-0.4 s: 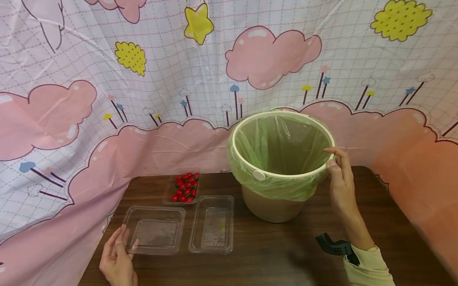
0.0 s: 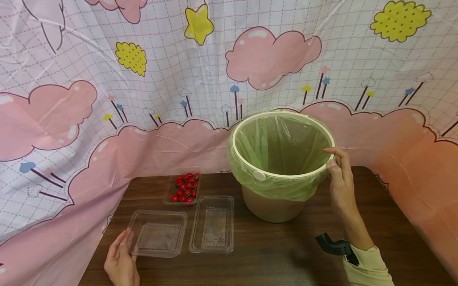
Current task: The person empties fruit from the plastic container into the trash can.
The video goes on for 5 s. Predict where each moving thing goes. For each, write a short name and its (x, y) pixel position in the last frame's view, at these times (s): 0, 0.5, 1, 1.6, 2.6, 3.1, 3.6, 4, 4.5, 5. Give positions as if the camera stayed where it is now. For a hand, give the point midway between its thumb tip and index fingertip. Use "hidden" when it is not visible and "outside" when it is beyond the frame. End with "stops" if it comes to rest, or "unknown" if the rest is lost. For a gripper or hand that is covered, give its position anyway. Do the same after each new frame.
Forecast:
left hand: (131, 231) (135, 233) (130, 238) (137, 209) (167, 183) (174, 186) (176, 188) (176, 190) (171, 184) (166, 180)

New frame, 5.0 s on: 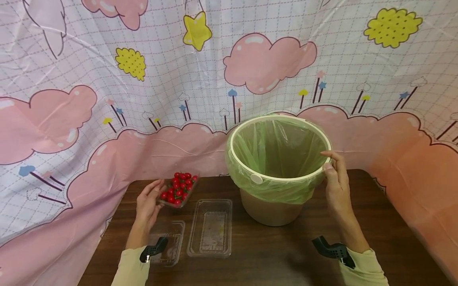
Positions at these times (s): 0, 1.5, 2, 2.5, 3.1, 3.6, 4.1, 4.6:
clear plastic tomato container: (177, 191) (183, 179) (187, 160) (197, 146) (224, 132) (238, 128) (246, 129) (251, 129)
bunch of red cherry tomatoes: (179, 188) (183, 179) (184, 163) (197, 146) (225, 132) (240, 130) (247, 132) (251, 136)
left hand: (164, 182) (166, 166) (164, 148) (177, 129) (208, 111) (228, 109) (238, 110) (242, 111)

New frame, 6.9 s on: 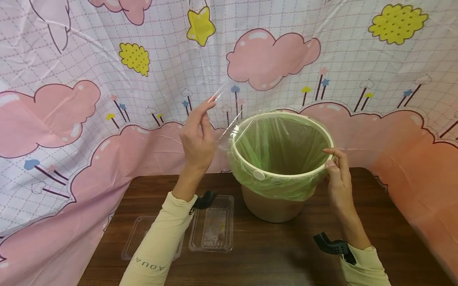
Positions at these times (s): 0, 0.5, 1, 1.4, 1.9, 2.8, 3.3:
clear plastic tomato container: (232, 116) (206, 127) (194, 148) (184, 167) (184, 179) (187, 190) (185, 192)
left hand: (213, 107) (185, 128) (173, 147) (166, 162) (170, 172) (172, 179) (170, 186)

